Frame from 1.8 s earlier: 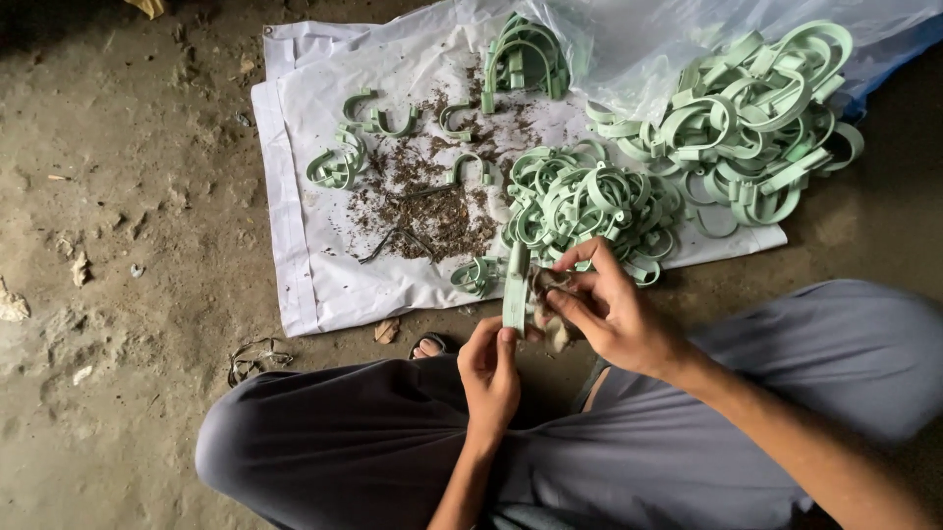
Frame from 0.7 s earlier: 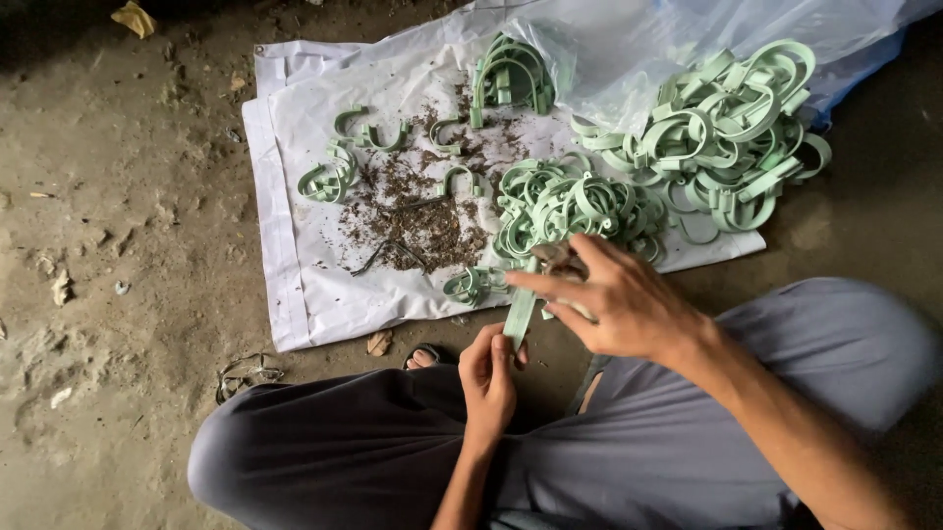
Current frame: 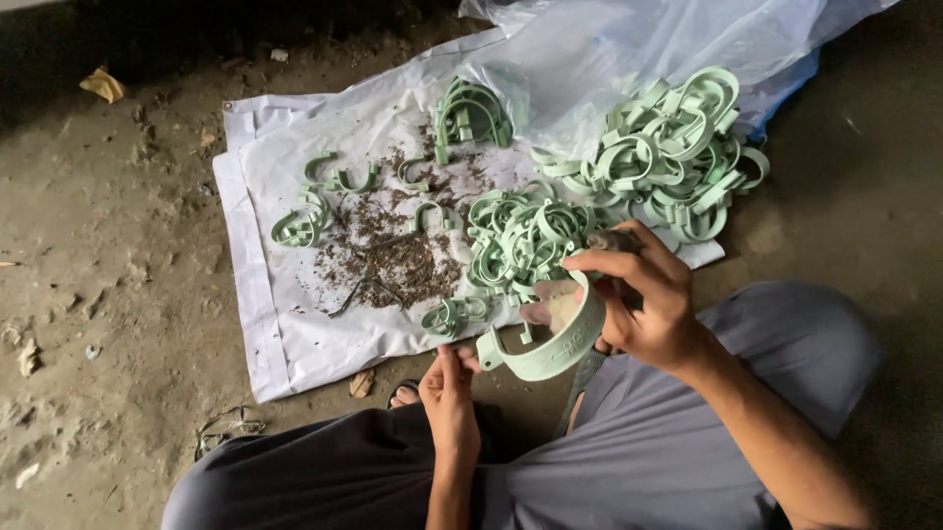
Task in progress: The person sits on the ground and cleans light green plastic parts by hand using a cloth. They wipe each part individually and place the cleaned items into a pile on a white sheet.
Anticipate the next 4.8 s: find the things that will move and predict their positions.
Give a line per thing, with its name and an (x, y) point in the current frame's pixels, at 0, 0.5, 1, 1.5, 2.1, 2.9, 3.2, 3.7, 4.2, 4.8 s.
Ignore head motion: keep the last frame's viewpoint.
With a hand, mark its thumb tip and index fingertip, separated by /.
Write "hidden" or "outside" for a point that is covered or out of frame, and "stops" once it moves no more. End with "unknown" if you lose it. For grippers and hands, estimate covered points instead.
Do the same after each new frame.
large light green plastic clamp: (557, 350) (580, 360) (550, 341) (524, 296) (503, 204) (681, 105) (669, 119) hidden hidden hidden
dirty brownish cloth rag: (575, 294) (583, 306) (565, 283) (551, 305) (518, 304) (493, 304) (494, 307) (520, 295) (491, 267) (488, 295)
left hand: (442, 348)/(479, 368) (465, 354)/(456, 342) (520, 374)/(496, 369) (418, 288)/(442, 320) (496, 294)/(514, 299) (468, 285)/(488, 300) (477, 288)/(484, 316) (539, 317)/(537, 292) (475, 317)/(475, 292) (433, 340)/(433, 344)
right hand: (600, 263)/(573, 261) (608, 266)/(588, 260) (571, 274)/(545, 271) (549, 246)/(520, 244) (506, 230)/(514, 227) (685, 126)/(714, 152) (668, 143)/(696, 151) (541, 250)/(550, 269) (519, 267)/(510, 223) (513, 286)/(518, 259)

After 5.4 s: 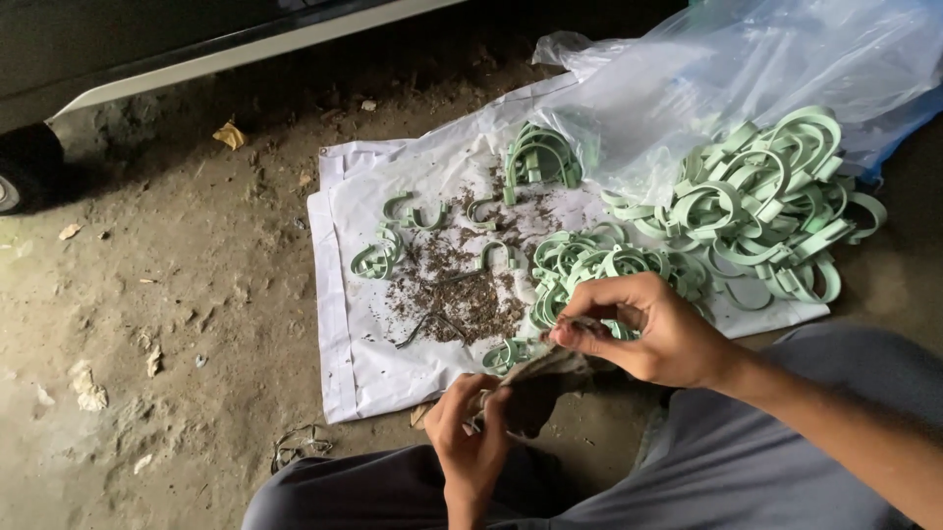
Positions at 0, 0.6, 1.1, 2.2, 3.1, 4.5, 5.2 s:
dirty brownish cloth rag: (538, 375) (538, 376) (518, 387) (520, 391) (569, 352) (501, 358) (566, 380)
left hand: (500, 385)/(496, 386) (465, 385)/(466, 390) (467, 390)/(479, 384) (463, 409)/(434, 400) (539, 362)/(509, 343) (481, 341)/(474, 342) (317, 284)/(352, 275)
right hand: (557, 344)/(560, 347) (570, 386)/(541, 349) (549, 376)/(584, 362) (553, 356)/(530, 355) (635, 293)/(600, 291) (514, 379)/(509, 315) (627, 321)/(613, 318)

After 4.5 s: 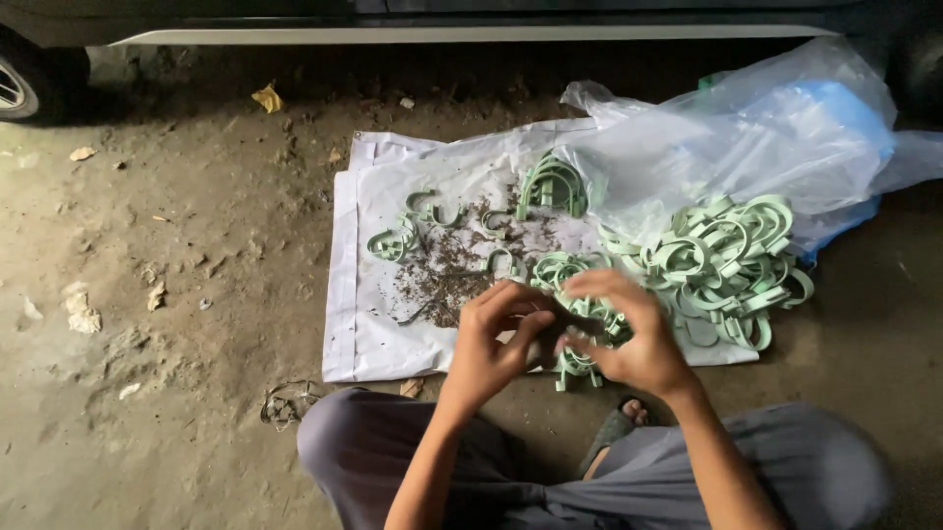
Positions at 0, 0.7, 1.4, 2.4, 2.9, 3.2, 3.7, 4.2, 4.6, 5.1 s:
dirty brownish cloth rag: (557, 324) (597, 345) (614, 334) (562, 298) (551, 332) (567, 310) (575, 321) (543, 297) (551, 286) (559, 306)
small light green plastic clamp: (385, 244) (385, 244) (373, 229) (464, 219) (534, 280) (536, 270) (527, 261) (518, 240) (520, 246) (524, 251)
left hand: (553, 309)/(549, 308) (392, 252)/(420, 250) (368, 253)/(368, 234) (455, 230)/(453, 218) (510, 312)/(492, 283) (518, 306)/(503, 279) (524, 291)/(533, 295) (527, 277)/(525, 271) (531, 279)/(531, 272) (534, 281)/(533, 272)
right hand: (555, 343)/(564, 298) (643, 314)/(640, 308) (558, 368)/(553, 357) (554, 277)/(550, 242) (560, 273)/(537, 262) (549, 266)/(541, 257) (567, 289)/(563, 278) (539, 274)/(519, 266) (541, 277)/(519, 270) (543, 263)/(537, 251)

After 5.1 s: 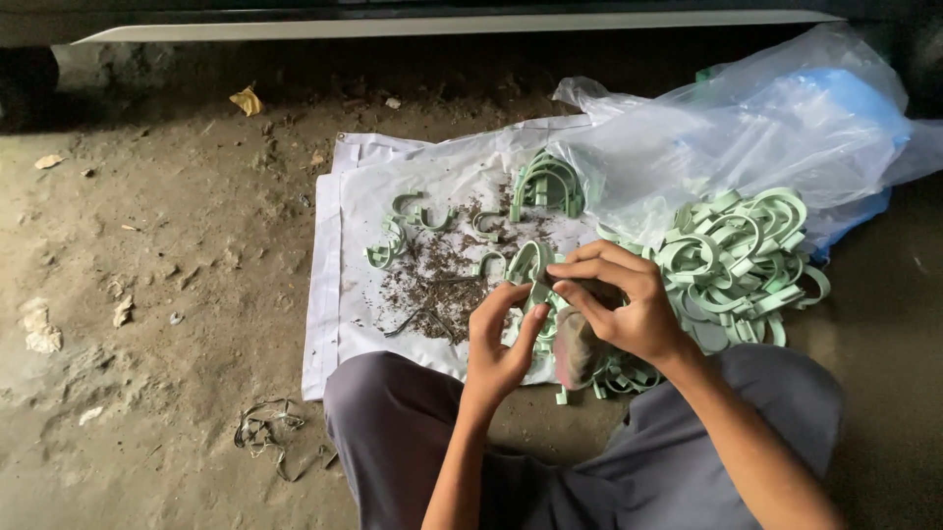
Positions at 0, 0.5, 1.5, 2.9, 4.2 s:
dirty brownish cloth rag: (578, 336) (578, 327) (560, 342) (566, 326) (552, 351)
left hand: (543, 304)/(542, 292) (548, 307)/(546, 292) (541, 312)/(545, 299) (552, 309)/(550, 295) (536, 304)/(536, 312)
right hand: (555, 282)/(548, 267) (571, 280)/(565, 269) (563, 308)/(561, 283) (552, 299)/(565, 261) (548, 311)/(540, 317)

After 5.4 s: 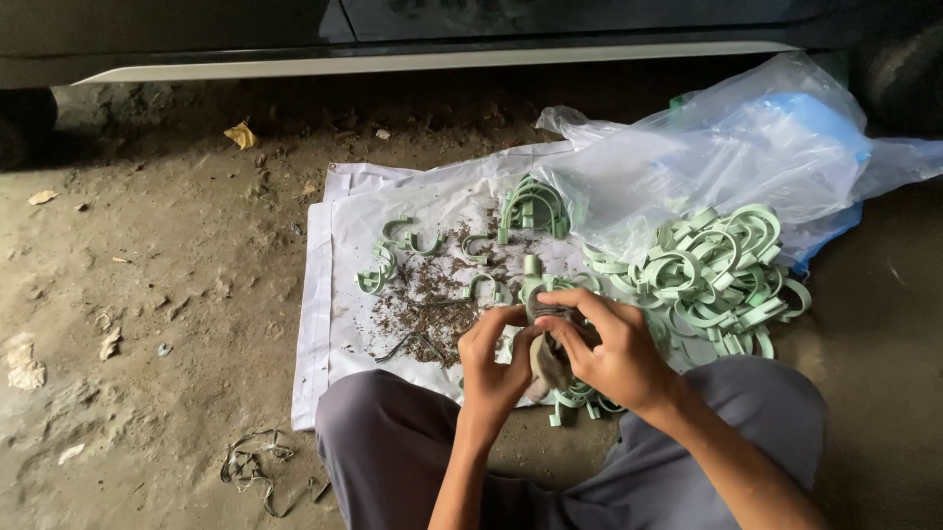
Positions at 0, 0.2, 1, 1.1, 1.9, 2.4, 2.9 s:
dirty brownish cloth rag: (550, 346) (553, 351) (555, 358) (559, 358) (555, 325) (583, 311) (555, 352)
small light green plastic clamp: (532, 286) (528, 293) (533, 293) (542, 295) (558, 297) (564, 300) (535, 280)
left hand: (539, 323)/(536, 316) (536, 323)/(537, 321) (524, 324)/(532, 332) (526, 325)/(542, 338) (539, 328)/(552, 328) (571, 338)/(545, 363) (534, 325)/(533, 336)
right hand: (539, 319)/(538, 302) (559, 314)/(551, 299) (550, 318)/(541, 312) (556, 312)/(544, 306) (563, 289)/(566, 281) (575, 283)/(571, 285) (542, 314)/(535, 307)

